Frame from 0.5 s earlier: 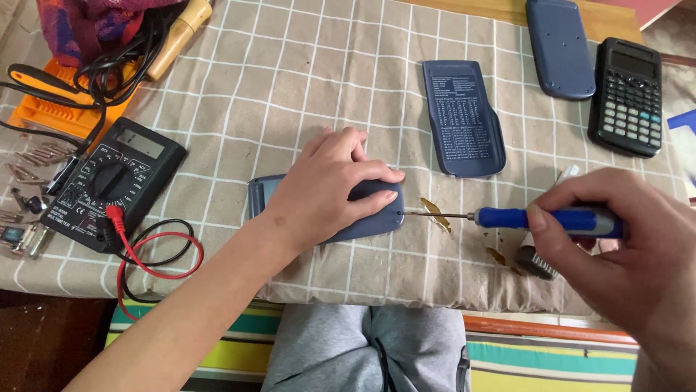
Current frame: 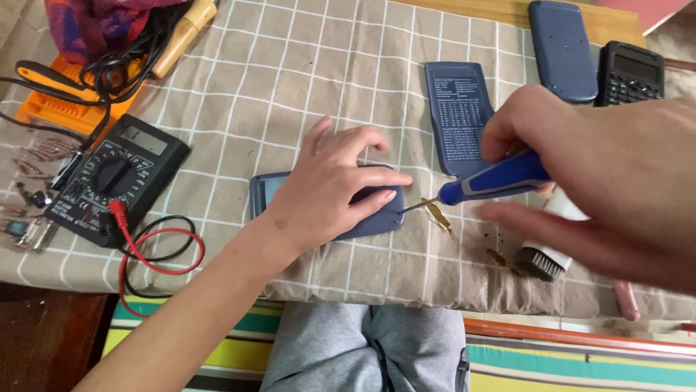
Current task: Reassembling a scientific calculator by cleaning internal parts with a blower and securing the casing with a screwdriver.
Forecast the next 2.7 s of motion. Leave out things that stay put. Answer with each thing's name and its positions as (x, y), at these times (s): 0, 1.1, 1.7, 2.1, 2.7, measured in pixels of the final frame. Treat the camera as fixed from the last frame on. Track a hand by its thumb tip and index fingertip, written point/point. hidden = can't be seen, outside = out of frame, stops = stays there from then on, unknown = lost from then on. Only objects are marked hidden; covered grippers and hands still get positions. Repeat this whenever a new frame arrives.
blue-handled screwdriver: (484, 184) (438, 167) (432, 200) (450, 193) (420, 197)
left hand: (388, 192)/(406, 182) (405, 210)/(391, 213) (398, 216)/(391, 216) (410, 218)/(396, 215) (409, 215)/(408, 205)
right hand: (481, 201)/(510, 152) (421, 189)/(514, 153) (486, 193)/(476, 189) (457, 202)/(474, 178) (438, 196)/(442, 168)

